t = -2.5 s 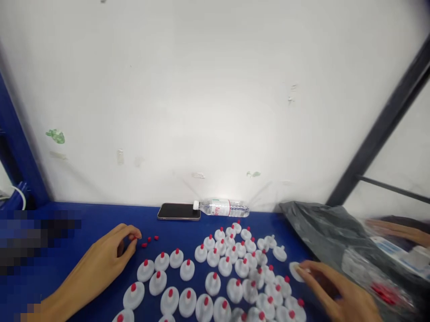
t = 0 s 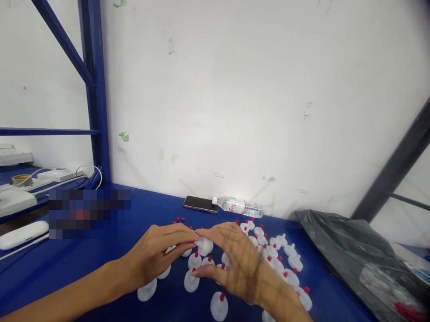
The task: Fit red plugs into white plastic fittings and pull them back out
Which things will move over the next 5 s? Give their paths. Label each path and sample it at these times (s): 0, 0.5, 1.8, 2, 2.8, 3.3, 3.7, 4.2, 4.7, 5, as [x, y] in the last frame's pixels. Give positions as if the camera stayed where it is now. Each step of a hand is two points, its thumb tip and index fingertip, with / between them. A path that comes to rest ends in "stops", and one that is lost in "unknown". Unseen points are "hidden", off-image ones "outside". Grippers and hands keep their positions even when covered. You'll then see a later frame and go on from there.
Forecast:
white plastic fitting: [204, 245] [205, 246] [258, 210] [267, 209] [307, 276] stops
white plastic fitting: [189, 234] [189, 234] [189, 234] [189, 234] [189, 234] [189, 234] [187, 226] [205, 243] [205, 247] [201, 248]
small red plug: [190, 228] [190, 228] [190, 228] [190, 228] [190, 228] [190, 228] [185, 222] [197, 241] [194, 244] [194, 247]
left hand: [191, 246]/[199, 244] [194, 248]/[200, 241] [179, 209]/[171, 226] [179, 221]/[178, 227] [181, 230]/[182, 234] [186, 229]/[195, 227] [187, 221]/[187, 224] [197, 244]/[198, 246] [194, 244]/[202, 240] [192, 241]/[186, 259]
right hand: [194, 270]/[199, 233] [190, 264]/[197, 229] [256, 206]/[249, 202] [259, 204]/[260, 204] [303, 244]/[305, 270] [285, 220]/[291, 232] [250, 211]/[251, 216] [200, 256]/[202, 236] [199, 256]/[202, 237] [202, 253]/[197, 240]

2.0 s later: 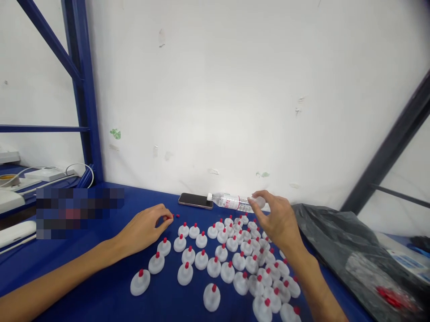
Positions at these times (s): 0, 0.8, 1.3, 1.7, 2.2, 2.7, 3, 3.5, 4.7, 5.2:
white plastic fitting: [259, 203] [296, 265] stops
white plastic fitting: [183, 231] [183, 231] [183, 231] [180, 223] [198, 238] [197, 242] [193, 243] [260, 203] [281, 237] [280, 243]
small red plug: [185, 224] [185, 224] [185, 224] [178, 218] [189, 236] [187, 239] [186, 242] [177, 216] hidden hidden
left hand: [172, 218]/[172, 223] [174, 226]/[176, 230] [179, 225]/[189, 223] [180, 218]/[180, 220] [188, 238]/[189, 240] [186, 239]/[194, 235] [184, 236]/[179, 254] [172, 215]/[176, 217] [173, 221]/[174, 226] [172, 222]/[173, 225]
right hand: [251, 199]/[252, 199] [293, 236]/[295, 260] [277, 213]/[283, 225] [242, 206]/[244, 210] [193, 250]/[195, 231] [192, 250]/[194, 232] [194, 248]/[189, 235] [255, 203]/[252, 193] [276, 228]/[280, 232] [277, 241]/[275, 242]

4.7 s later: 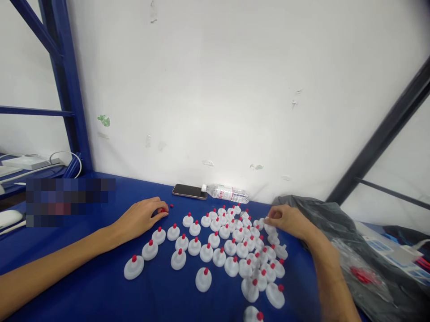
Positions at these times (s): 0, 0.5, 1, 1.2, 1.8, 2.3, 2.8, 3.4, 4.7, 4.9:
white plastic fitting: [270, 227] [269, 232] [268, 234] [269, 235] [273, 240] [273, 240] [273, 240] hidden hidden hidden
white plastic fitting: [159, 236] [159, 236] [159, 236] [159, 236] [159, 236] [159, 236] [163, 225] [186, 227] [254, 207] [260, 216]
small red plug: [160, 229] [160, 229] [160, 229] [160, 229] [160, 229] [160, 223] [160, 217] [174, 228] [166, 215] hidden
left hand: [166, 213]/[167, 217] [165, 214]/[166, 217] [166, 211]/[168, 214] [165, 206]/[168, 211] [169, 213]/[155, 224] [169, 229]/[146, 232] [170, 212]/[149, 221] [174, 230]/[181, 228] [164, 217]/[170, 219] unknown
right hand: [266, 219]/[269, 222] [266, 230]/[265, 232] [265, 229]/[264, 231] [265, 228]/[264, 232] [262, 228]/[262, 230] [261, 227]/[263, 233] [261, 209]/[261, 217] [182, 245]/[184, 208] [250, 199]/[252, 205] [255, 206]/[258, 213]

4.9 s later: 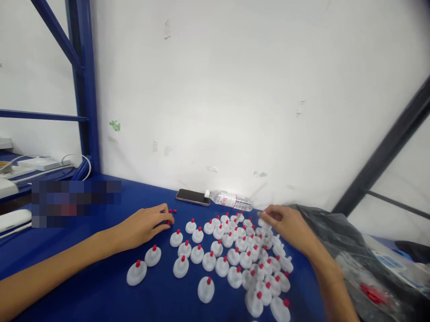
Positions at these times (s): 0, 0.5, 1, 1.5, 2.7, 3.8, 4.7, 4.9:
white plastic fitting: [265, 223] [276, 247] [275, 249] [273, 249] hidden hidden hidden hidden
white plastic fitting: [176, 239] [176, 239] [175, 239] [183, 224] [207, 232] hidden hidden hidden
white plastic fitting: [153, 256] [153, 256] [153, 256] [153, 256] [153, 256] [153, 256] [188, 235] [193, 241]
small red plug: [155, 248] [155, 248] [155, 248] [155, 248] [155, 248] [155, 248] [180, 232] [183, 242]
right hand: [260, 212]/[262, 220] [268, 242]/[277, 245] [270, 246]/[273, 248] [268, 243]/[271, 243] [206, 231]/[203, 221] unknown

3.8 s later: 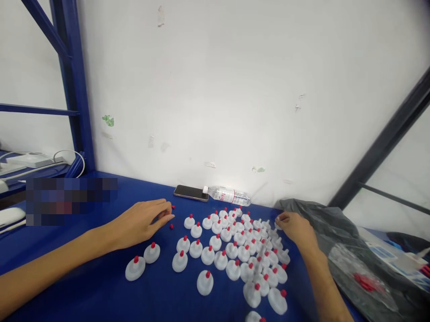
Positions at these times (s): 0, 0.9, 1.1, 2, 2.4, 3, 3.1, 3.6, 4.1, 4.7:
white plastic fitting: [152, 253] [187, 231] [192, 238] [194, 239] [191, 228] [191, 238] [188, 237] [258, 200] [252, 211] [247, 221]
small red plug: [153, 245] [178, 229] [181, 239] hidden hidden hidden hidden hidden hidden hidden
left hand: [169, 215]/[164, 224] [180, 231]/[177, 231] [181, 242]/[182, 238] [184, 232]/[173, 251] [189, 227]/[172, 247] [184, 229]/[171, 252] [187, 226]/[172, 251] [171, 216]/[174, 220] [170, 217]/[175, 221] [168, 225]/[163, 232]

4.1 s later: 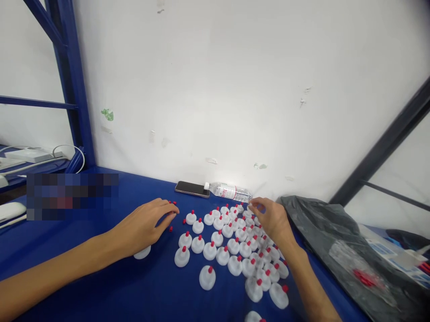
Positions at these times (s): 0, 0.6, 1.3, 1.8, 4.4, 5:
white plastic fitting: [254, 207] [249, 217] [249, 220] hidden hidden hidden
white plastic fitting: [142, 252] [142, 252] [142, 252] hidden [210, 184] [256, 201]
left hand: [173, 213]/[177, 217] [170, 220]/[165, 227] [174, 214]/[167, 221] unknown
right hand: [251, 204]/[248, 204] [247, 209]/[242, 209] [248, 209]/[240, 208] [254, 199]/[247, 197] [218, 187]/[212, 181] [250, 200]/[253, 199]

